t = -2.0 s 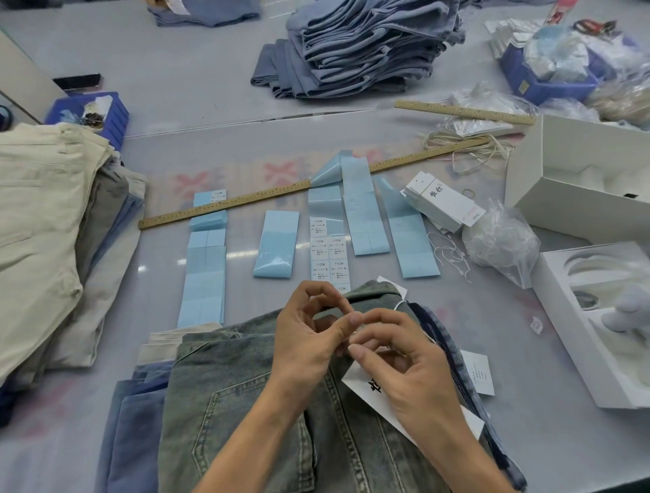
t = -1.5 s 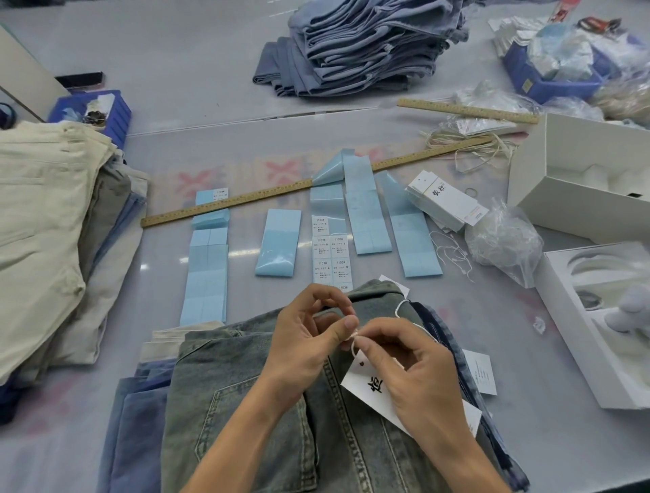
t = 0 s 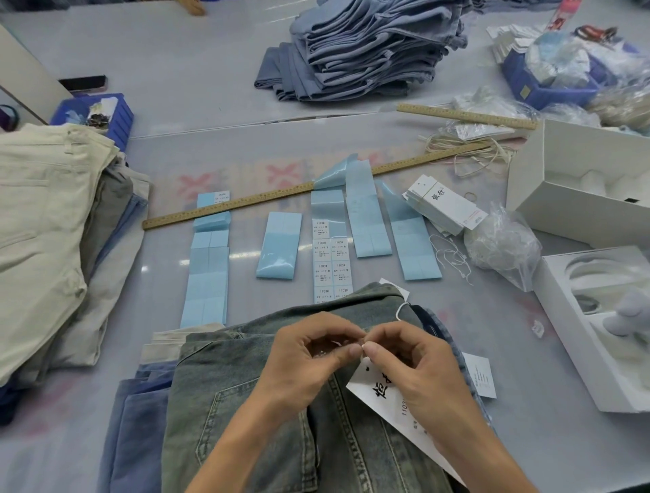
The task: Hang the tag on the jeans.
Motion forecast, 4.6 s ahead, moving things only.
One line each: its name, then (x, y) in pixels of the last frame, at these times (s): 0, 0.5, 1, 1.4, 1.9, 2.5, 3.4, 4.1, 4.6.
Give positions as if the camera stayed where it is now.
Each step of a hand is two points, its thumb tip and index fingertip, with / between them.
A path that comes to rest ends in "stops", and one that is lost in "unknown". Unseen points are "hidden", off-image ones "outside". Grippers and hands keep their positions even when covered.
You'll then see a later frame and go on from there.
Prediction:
white hang tag with string: (398, 409) (399, 408) (401, 403) (401, 404) (401, 405) (401, 407) (314, 396) stops
gray-green jeans: (315, 415) (315, 415) (315, 415) (315, 415) (315, 415) (315, 415) (301, 452) (272, 450) (254, 469)
loose white string: hidden hidden hidden hidden hidden hidden hidden (463, 308) (508, 323)
left hand: (361, 347)/(363, 332) (354, 342)/(357, 339) (365, 343)/(366, 344) (365, 337)/(365, 339) (372, 342)/(372, 338) (363, 344)/(355, 331) (283, 361)/(256, 319) (208, 415)/(197, 390) (207, 415)/(196, 389)
right hand: (363, 347)/(362, 343) (374, 335)/(373, 333) (375, 333)/(374, 333) (379, 332)/(377, 333) (376, 334)/(374, 335) (400, 329)/(396, 327) (387, 346)/(398, 321) (477, 299)/(473, 302) (523, 315)/(516, 315)

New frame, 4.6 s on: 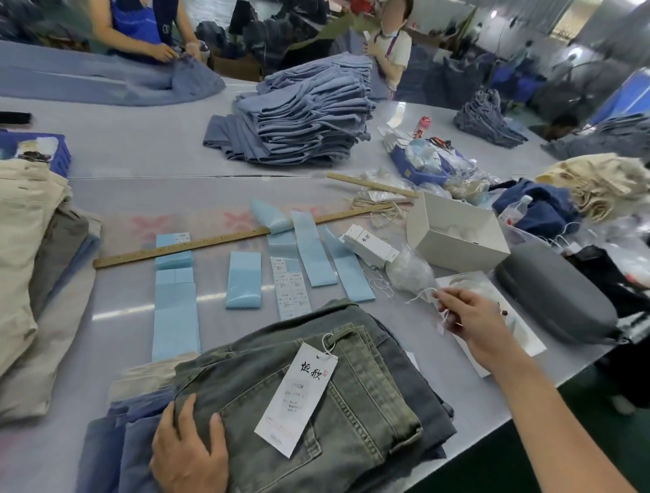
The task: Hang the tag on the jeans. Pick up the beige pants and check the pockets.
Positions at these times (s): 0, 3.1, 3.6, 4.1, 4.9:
beige pants: (20, 249) hidden hidden (293, 410) (294, 400)

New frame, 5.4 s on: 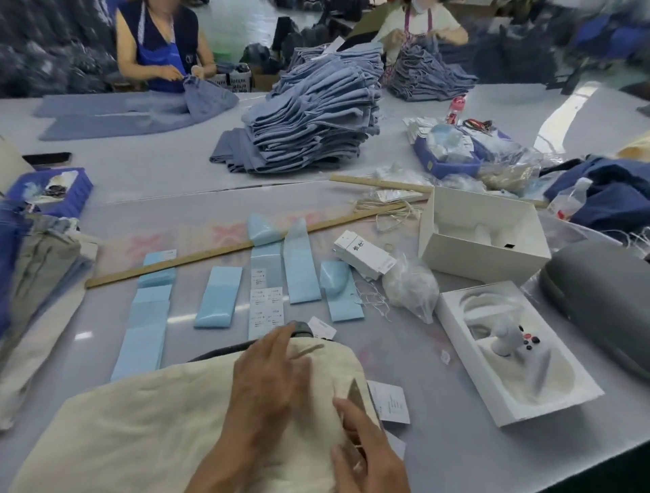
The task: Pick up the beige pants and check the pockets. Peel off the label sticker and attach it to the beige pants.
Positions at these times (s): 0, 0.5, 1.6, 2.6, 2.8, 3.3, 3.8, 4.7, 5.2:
beige pants: (208, 427) (220, 392) (218, 429) (223, 440) (221, 426) (187, 307) stops
blue label backing strip: (301, 264) (301, 264) (301, 264) (301, 264) (301, 264) (301, 264) (305, 269) (302, 312) (297, 313)
small white label sticker: hidden hidden hidden hidden hidden hidden hidden (305, 306) (305, 276)
left hand: (300, 358)/(297, 328) (269, 374)/(257, 360) (290, 371)/(271, 337) (298, 361)/(292, 338) (336, 398)/(340, 391) (281, 315)/(288, 309) (276, 312)/(283, 306) (296, 301)/(297, 295) (292, 289)/(295, 286)
right hand: (329, 452)/(334, 398) (361, 333)/(354, 324) (285, 413)/(289, 374) (346, 355)/(332, 346) (394, 302)/(383, 297) (298, 286)/(291, 284) (297, 238)/(313, 228) (319, 317)/(298, 312) (293, 297)/(303, 289)

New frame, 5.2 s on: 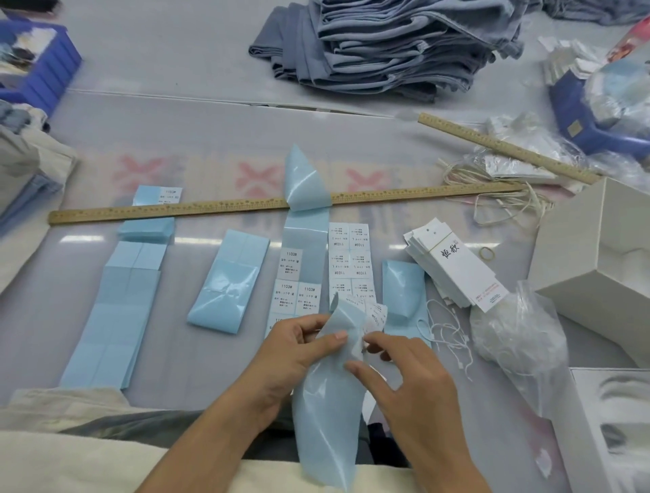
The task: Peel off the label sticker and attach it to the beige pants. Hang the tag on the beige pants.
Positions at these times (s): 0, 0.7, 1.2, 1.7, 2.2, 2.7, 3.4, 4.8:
blue label backing strip: (340, 351) (348, 345) (357, 263) (353, 247) stops
small white label sticker: (374, 318) (378, 326) (512, 343) (565, 458) outside outside outside outside
white hang tag with black characters: (459, 264) (459, 264) (459, 264) (458, 259) (470, 261) outside outside outside
left hand: (346, 336)/(351, 324) (345, 339)/(340, 316) (327, 222)/(322, 210) (481, 308)/(487, 297) (477, 291)/(475, 294) outside outside outside
right hand: (348, 360)/(366, 341) (394, 324)/(388, 330) (537, 363)/(531, 350) (586, 475)/(582, 467) outside outside outside (515, 440)/(503, 430)

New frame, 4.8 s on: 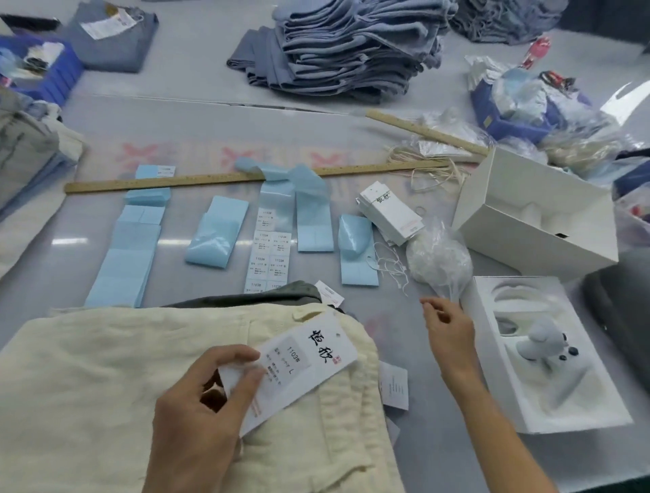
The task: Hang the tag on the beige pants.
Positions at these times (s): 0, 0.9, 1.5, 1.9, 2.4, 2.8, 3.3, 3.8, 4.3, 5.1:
small white label sticker: (283, 364) (300, 353) (328, 338) (316, 347) (310, 335) (310, 334) (312, 332) (326, 300) (328, 314) hidden
white hang tag with black characters: (290, 368) (309, 359) (340, 356) (331, 363) (333, 360) (333, 359) (334, 346) (344, 323) (339, 324) (342, 350)
white tag string: hidden (418, 282) (372, 322) (378, 353) (382, 361) (384, 353) (380, 354) (370, 353) (348, 355) (294, 318)
left hand: (264, 377)/(258, 354) (279, 363)/(275, 345) (337, 340)/(332, 295) (320, 354)/(331, 317) (316, 358)/(328, 331) (350, 398)/(332, 327) (343, 349)/(328, 351) (352, 338)/(339, 324) (337, 349)/(345, 339) (264, 312)/(264, 311)
right hand: (425, 308)/(417, 301) (415, 272)/(418, 266) (357, 329)/(365, 311) (377, 357)/(383, 336) (374, 373)/(375, 354) (370, 381)/(367, 368) (376, 378)/(368, 358) (371, 356)/(374, 335) (349, 355)/(347, 335) (371, 336)/(386, 293)

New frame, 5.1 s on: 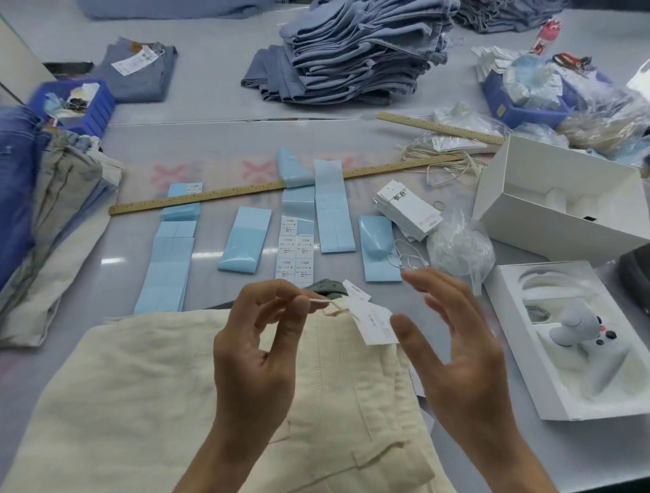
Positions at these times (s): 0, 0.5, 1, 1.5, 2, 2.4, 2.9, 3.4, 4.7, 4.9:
white hang tag with black characters: (373, 322) (371, 308) hidden hidden hidden hidden hidden hidden hidden hidden
white tag string: (327, 303) (334, 299) (351, 304) (347, 302) (347, 306) (348, 309) (341, 309) (336, 304) (360, 311) (371, 320)
left hand: (300, 299)/(300, 298) (336, 294)/(339, 289) (343, 305)/(340, 304) (337, 294)/(336, 300) (336, 300)/(334, 304) (336, 296)/(334, 301) (314, 305)/(341, 298) (323, 298)/(338, 291) (326, 294)/(319, 289) (341, 299)/(344, 294)
right hand: (398, 318)/(408, 278) (367, 328)/(358, 320) (365, 307)/(368, 310) (361, 307)/(358, 313) (368, 301)/(352, 279) (358, 313)/(355, 312) (355, 310)/(354, 316) (346, 303)/(351, 314) (357, 315)/(360, 312) (362, 322)/(366, 319)

